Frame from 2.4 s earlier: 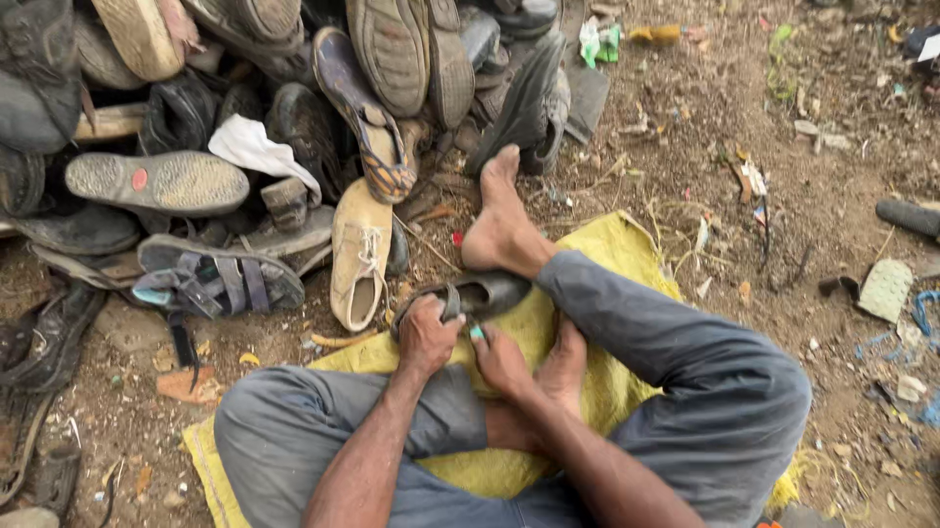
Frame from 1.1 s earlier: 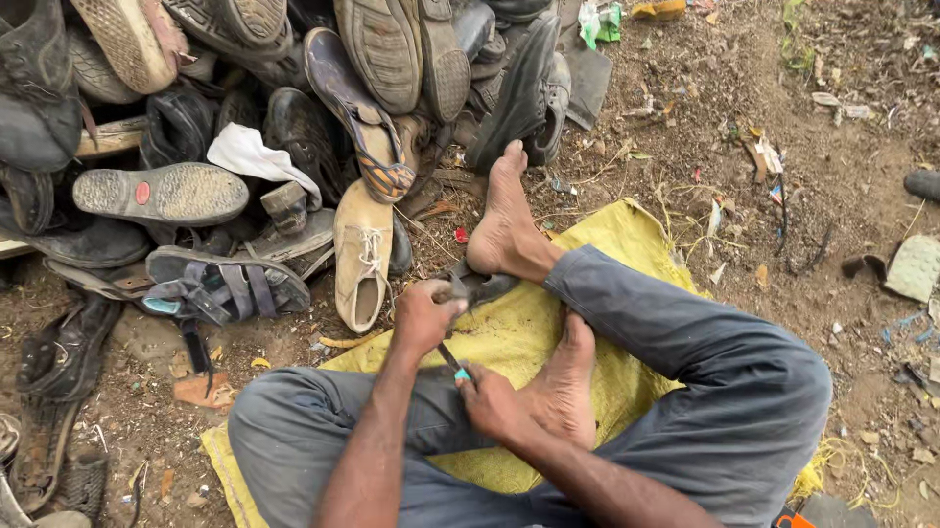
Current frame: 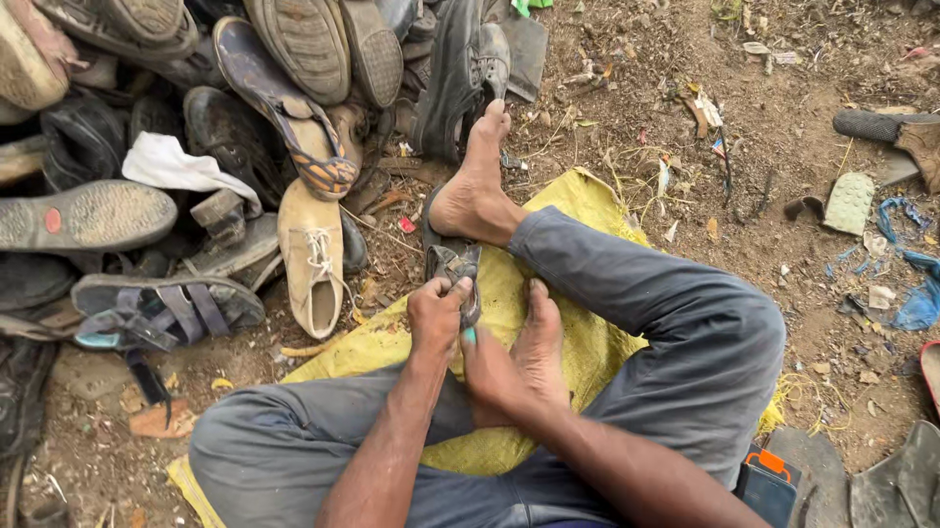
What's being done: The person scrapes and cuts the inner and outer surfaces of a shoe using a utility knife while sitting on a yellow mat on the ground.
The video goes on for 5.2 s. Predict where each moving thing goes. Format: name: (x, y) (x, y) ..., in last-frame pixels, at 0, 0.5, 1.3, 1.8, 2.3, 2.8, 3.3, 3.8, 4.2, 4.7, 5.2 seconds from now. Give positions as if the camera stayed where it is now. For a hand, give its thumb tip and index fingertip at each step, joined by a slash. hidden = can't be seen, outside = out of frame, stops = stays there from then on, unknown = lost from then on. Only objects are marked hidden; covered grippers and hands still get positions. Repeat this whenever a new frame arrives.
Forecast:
utility knife with teal handle: (468, 333) (461, 368) (496, 345) (486, 292) (485, 335) (467, 332) (464, 349) (469, 319) (465, 302) (468, 340) (461, 352)
dark strapped shoe: (452, 273) (456, 274) (467, 274) (412, 325) (405, 325) (408, 315) (407, 302) (422, 280) (418, 272) (416, 272) (419, 281)
left hand: (469, 286)/(463, 305) (455, 268)/(456, 280) (485, 318)/(477, 320) (475, 283)/(468, 292) (438, 273)/(429, 289) (409, 270)/(412, 277) (390, 271)/(393, 272) (438, 311)/(428, 312) (449, 303)/(444, 310) (439, 298)/(434, 307) (433, 286)/(436, 301)
right hand: (466, 339)/(471, 344) (455, 365)/(457, 364) (492, 354)/(490, 361) (486, 300)/(489, 290) (483, 333)/(489, 326) (465, 335)/(474, 336) (468, 362)/(477, 360) (469, 326)/(473, 327) (466, 308)/(473, 308) (465, 350)/(480, 358) (458, 359)/(463, 382)

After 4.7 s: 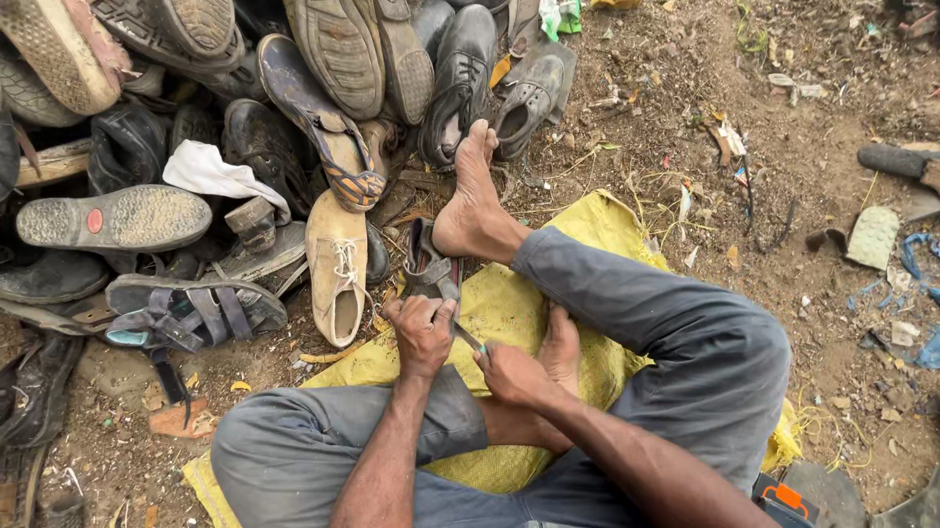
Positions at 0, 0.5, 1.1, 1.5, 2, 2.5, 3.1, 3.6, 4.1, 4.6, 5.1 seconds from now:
utility knife with teal handle: (477, 346) (470, 358) (463, 423) (504, 339) (455, 332) (452, 360) (505, 349) (422, 408) (472, 337) (502, 298) (529, 263)
dark strapped shoe: (430, 276) (433, 285) (422, 295) (407, 298) (406, 305) (396, 341) (307, 373) (333, 372) (388, 381) hidden hidden
red-edged insole: hidden hidden (446, 302) (446, 302) (446, 302) (446, 302) (446, 302) (412, 344) (447, 364) hidden hidden
left hand: (452, 303)/(447, 311) (447, 291)/(448, 306) (398, 282)/(405, 296) (415, 311)/(392, 312) (414, 323)/(403, 329) (393, 352)/(388, 366) (314, 377)/(301, 386) (379, 355)/(371, 348) (485, 403)/(475, 421) (446, 326)/(436, 337) (374, 405)/(379, 401)
right hand: (475, 355)/(488, 365) (467, 365)/(471, 388) (459, 422)/(465, 436) (509, 348)/(496, 339) (469, 344)/(447, 310) (481, 376)/(447, 352) (518, 368)/(506, 331) (438, 409)/(436, 398) (460, 376)/(457, 339) (520, 230)/(528, 205) (523, 285)/(527, 280)

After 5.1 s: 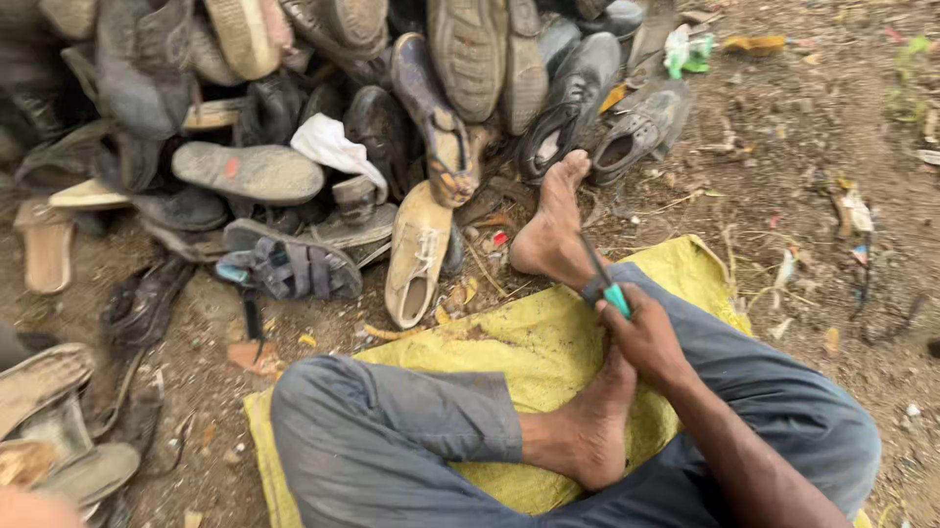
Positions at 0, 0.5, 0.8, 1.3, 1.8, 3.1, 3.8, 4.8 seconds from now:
utility knife with teal handle: (609, 290) (596, 318) (591, 306) (551, 346) (555, 343) (514, 313) (511, 345) (546, 365)
beige lace-up shoe: (417, 254) (429, 260) (482, 314) (493, 295) (515, 271) (525, 267) (529, 265) (548, 272)
left hand: (433, 386)/(436, 384) (436, 316)/(428, 310) (464, 352)/(456, 348) (470, 328)/(465, 321) (496, 294)/(498, 293) (505, 295)/(501, 291) (504, 294)/(502, 291) (565, 322)/(552, 327)
right hand: (599, 311)/(603, 307) (582, 327)/(598, 343) (581, 320)/(595, 335) (554, 359)/(563, 350) (556, 362)/(564, 357) (512, 315)/(516, 328) (509, 355)/(508, 380) (542, 371)/(536, 386)

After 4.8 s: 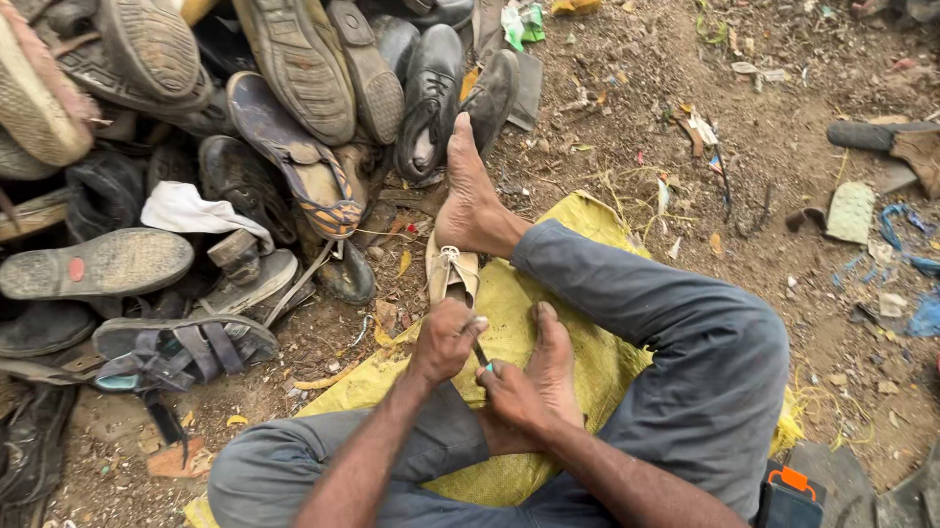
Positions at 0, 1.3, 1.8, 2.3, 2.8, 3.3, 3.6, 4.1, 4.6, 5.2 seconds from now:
utility knife with teal handle: (486, 364) (469, 383) (483, 391) (467, 309) (478, 307) (620, 267) (748, 107) (574, 306) (559, 335) (531, 324)
beige lace-up shoe: (451, 279) (451, 280) (451, 287) (451, 290) (452, 294) (452, 291) (462, 296) (441, 297) (447, 289) (436, 291)
tan insole: hidden hidden hidden hidden hidden (559, 281) (677, 209) outside stops
left hand: (484, 320)/(474, 328) (459, 288)/(464, 297) (408, 296)/(421, 300) (435, 378)/(433, 377) (446, 387)/(443, 385) (441, 391)/(444, 368) (445, 343)/(450, 340) (496, 313)/(494, 314) (507, 298)/(501, 295) (505, 288)/(494, 289)
right hand: (483, 371)/(484, 387) (469, 394)/(471, 402) (480, 404)/(488, 415) (460, 328)/(478, 324) (470, 314)/(484, 331) (617, 296)/(636, 289) (722, 137)/(720, 142) (567, 319)/(567, 336) (563, 340)/(556, 355) (533, 331)/(530, 349)

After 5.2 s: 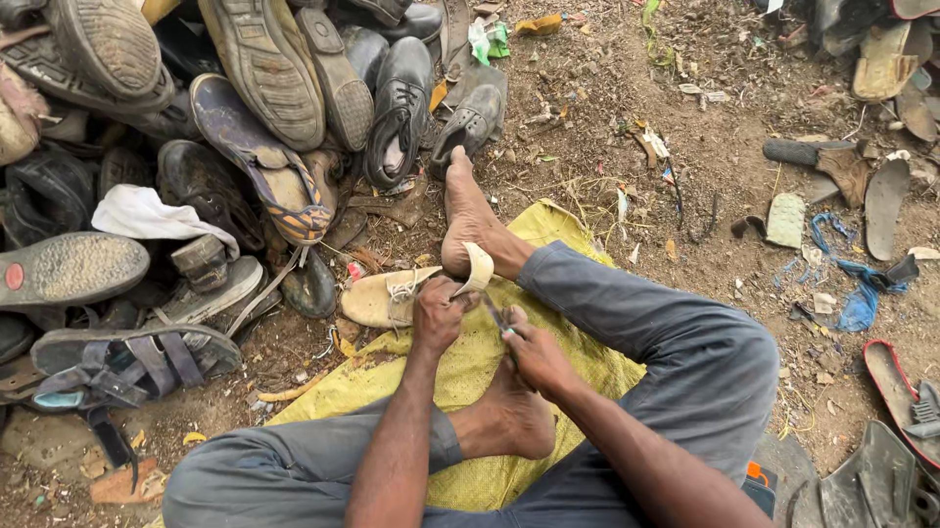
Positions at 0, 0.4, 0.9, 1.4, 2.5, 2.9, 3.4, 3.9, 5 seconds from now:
utility knife with teal handle: (504, 327) (495, 319) (490, 331) (470, 336) (472, 341) (462, 326) (463, 359) (446, 382) (459, 380)
beige lace-up shoe: (408, 296) (406, 296) (408, 294) (409, 293) (421, 314) (428, 320) (421, 328) (414, 321) (405, 303)
left hand: (478, 292)/(467, 293) (474, 289)/(468, 290) (475, 292)/(468, 293) (463, 283)/(465, 282) (449, 308)/(439, 322) (445, 302)/(435, 312) (439, 309)/(420, 328) (422, 295)/(412, 319) (389, 268)/(395, 288)
right hand: (506, 334)/(503, 352) (495, 325)/(497, 343) (485, 333)/(489, 330) (470, 346)/(470, 345) (476, 343)/(477, 352) (461, 330)/(457, 330) (459, 364)/(463, 363) (443, 391)/(448, 396) (457, 386)/(468, 400)

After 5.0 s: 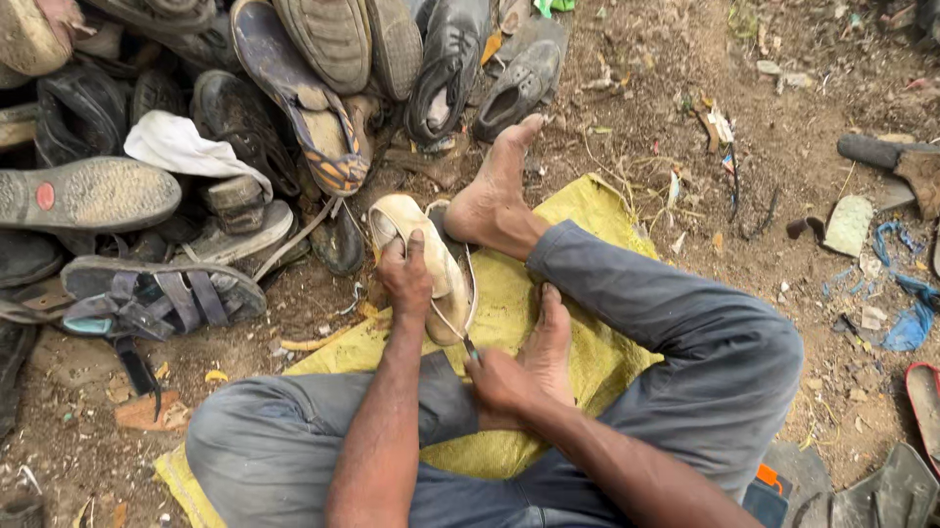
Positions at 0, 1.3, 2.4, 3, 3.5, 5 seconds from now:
utility knife with teal handle: (472, 352) (447, 249) (459, 295) (490, 341) (499, 342) (486, 320)
beige lace-up shoe: (429, 268) (409, 265) (403, 290) (394, 323) (134, 437) hidden
left hand: (418, 231)/(420, 251) (419, 287)/(391, 270) (421, 304)/(391, 293) (416, 338)/(381, 330) (199, 405)/(100, 456) (335, 126)/(278, 138)
right hand: (469, 358)/(477, 372) (452, 260)/(438, 235) (476, 317)/(455, 289) (512, 344)/(491, 325) (516, 355)/(498, 332) (493, 333)/(488, 308)

